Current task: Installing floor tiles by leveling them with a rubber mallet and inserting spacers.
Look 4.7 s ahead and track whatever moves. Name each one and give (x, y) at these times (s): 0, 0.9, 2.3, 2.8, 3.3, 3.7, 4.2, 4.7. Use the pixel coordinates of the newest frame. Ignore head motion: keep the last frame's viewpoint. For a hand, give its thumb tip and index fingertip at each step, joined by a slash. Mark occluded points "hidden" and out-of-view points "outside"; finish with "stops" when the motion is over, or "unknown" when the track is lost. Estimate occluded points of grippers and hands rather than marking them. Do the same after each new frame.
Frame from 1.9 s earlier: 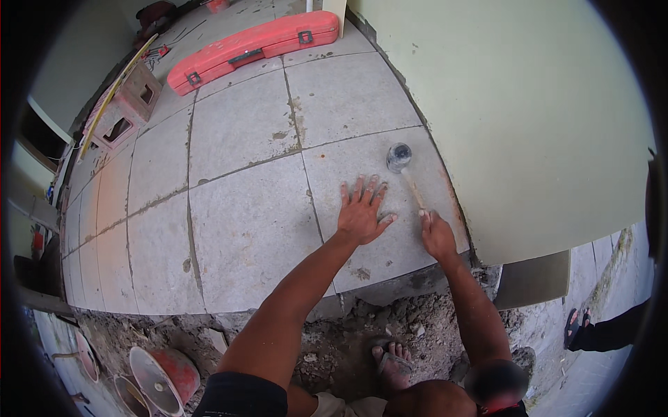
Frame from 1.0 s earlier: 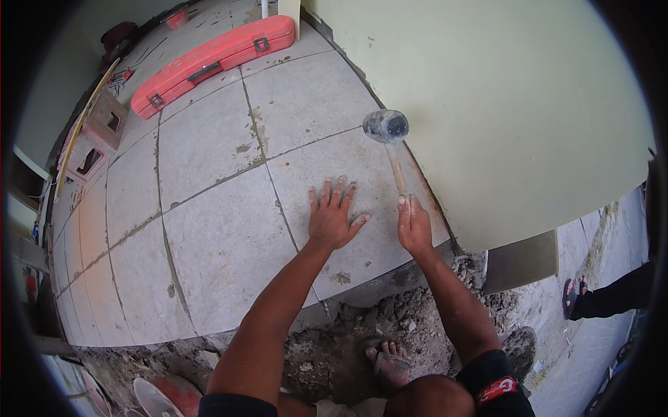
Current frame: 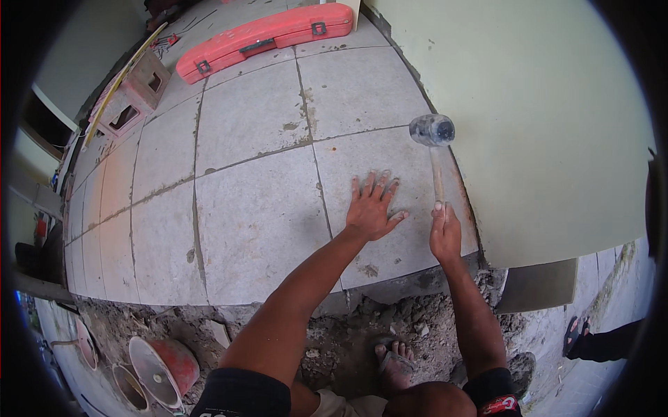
rubber mallet with wooden handle: (432, 133) (472, 252) (459, 155) (442, 161) (447, 176) (436, 149) (425, 143) (454, 193)
right hand: (433, 205)/(433, 215) (452, 307)/(451, 310) (451, 230)/(449, 241) (448, 235)/(449, 246) (453, 241)/(451, 251) (440, 218)/(443, 230) (432, 210)/(437, 219) (458, 256)/(457, 264)

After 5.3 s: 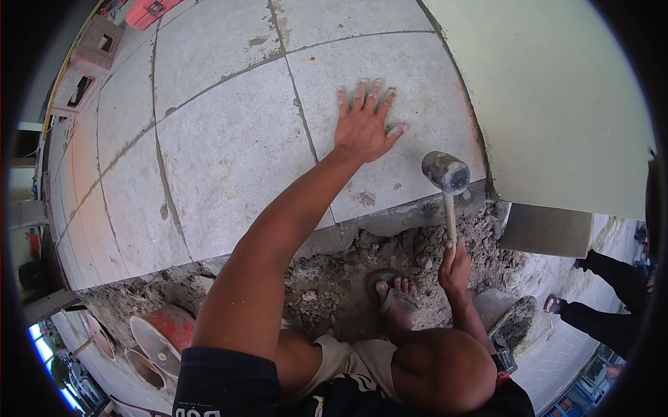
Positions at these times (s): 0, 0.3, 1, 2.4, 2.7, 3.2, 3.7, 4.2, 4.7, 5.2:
rubber mallet with wooden handle: (446, 176) (464, 152) (442, 53) (425, 93) (419, 107) (427, 115) (448, 79) (453, 38) (457, 53) (476, 83)
left hand: (405, 126)/(391, 89) (407, 125)/(394, 90) (404, 129)/(391, 93) (386, 121)/(378, 88) (384, 119)/(376, 87) (382, 122)/(362, 84) (397, 126)/(372, 82) unknown
right hand: (453, 244)/(451, 248) (460, 230)/(457, 239) (454, 138)/(456, 151) (439, 172)/(442, 181) (432, 183)/(434, 191) (443, 188)/(443, 197) (457, 159)/(451, 171) (458, 120)/(455, 133) (456, 128)/(452, 137) (472, 163)/(460, 173)

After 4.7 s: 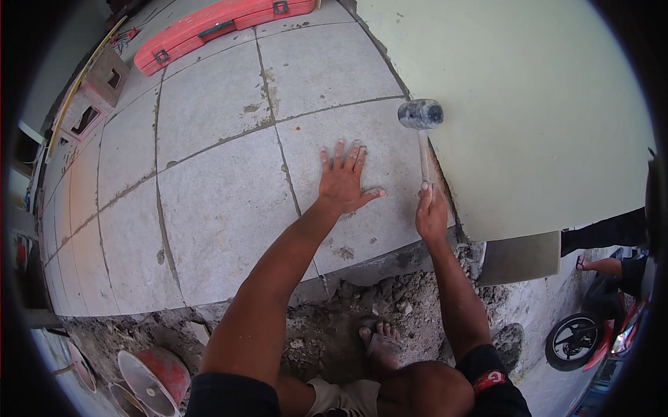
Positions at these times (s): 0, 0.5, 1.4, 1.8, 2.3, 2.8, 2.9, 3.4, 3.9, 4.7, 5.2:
rubber mallet with wooden handle: (421, 118) (438, 143) (426, 219) (454, 183) (441, 161) (406, 128) (413, 120) (419, 144) (443, 143) (409, 247) (410, 190)
right hand: (422, 186)/(421, 195) (438, 215)/(429, 225) (425, 268)/(424, 275) (438, 234)/(433, 246) (432, 211)/(429, 223) (417, 174)/(420, 190) (419, 173)/(419, 190) (427, 196)/(422, 211) (443, 205)/(434, 216) (417, 283)/(417, 281) (423, 238)/(421, 250)

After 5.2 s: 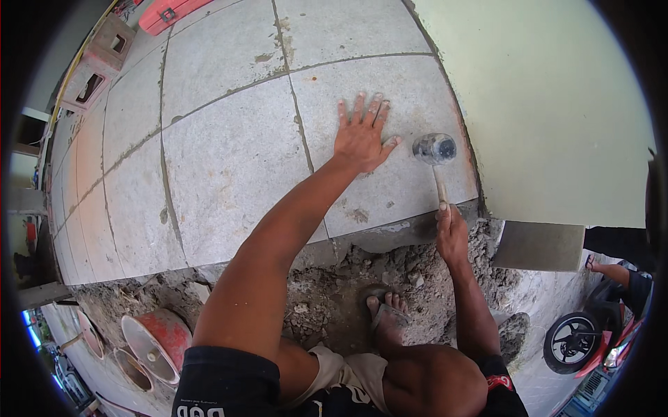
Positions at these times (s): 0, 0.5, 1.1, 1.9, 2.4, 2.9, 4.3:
rubber mallet with wooden handle: (434, 151) (409, 90) (411, 86) (287, 128) (271, 119) (294, 99) (414, 185)
right hand: (444, 205)/(441, 218) (428, 138)/(431, 154) (424, 141)/(422, 155) (343, 137)/(356, 129) (325, 127)/(343, 122) (343, 135)/(360, 142) (422, 237)/(424, 250)

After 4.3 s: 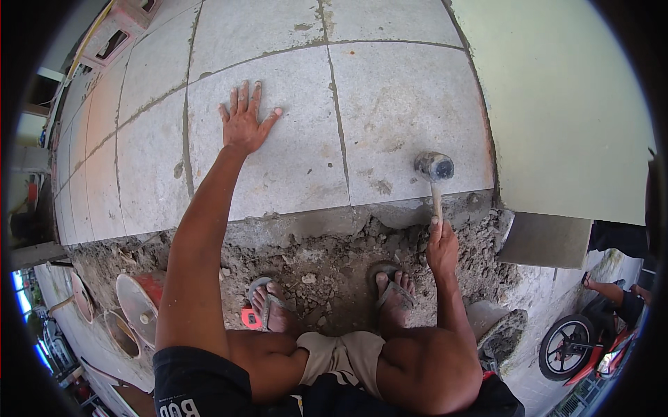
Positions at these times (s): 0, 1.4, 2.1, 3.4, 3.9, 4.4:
rubber mallet with wooden handle: (434, 169) (438, 170) (447, 167) (348, 159) (443, 178) (424, 171)
right hand: (438, 220)/(437, 233) (439, 221)/(436, 234) (445, 220)/(442, 229) (384, 208)/(390, 212) (447, 224)/(452, 224) (437, 219)/(444, 223)

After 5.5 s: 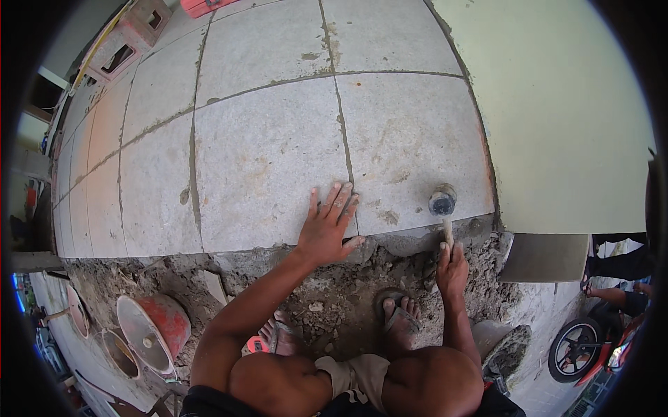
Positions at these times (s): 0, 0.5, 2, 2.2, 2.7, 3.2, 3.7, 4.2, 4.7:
rubber mallet with wooden handle: (443, 202) (446, 200) (403, 42) (416, 55) (430, 132) (339, 132) (187, 136) (171, 162) (170, 136)
left hand: (363, 239)/(355, 197) (361, 238)/(353, 199) (365, 241)/(358, 200) (363, 240)/(356, 200) (368, 239)/(360, 198) (251, 217)/(218, 197) (188, 218)/(167, 209) stops
right hand: (445, 245)/(449, 250) (448, 243)/(450, 253) (429, 72)/(434, 70) (440, 112)/(445, 105) (453, 187)/(459, 173) (380, 183)/(378, 168) (225, 150)/(233, 150) (199, 167)/(209, 167) (201, 158)/(214, 166)

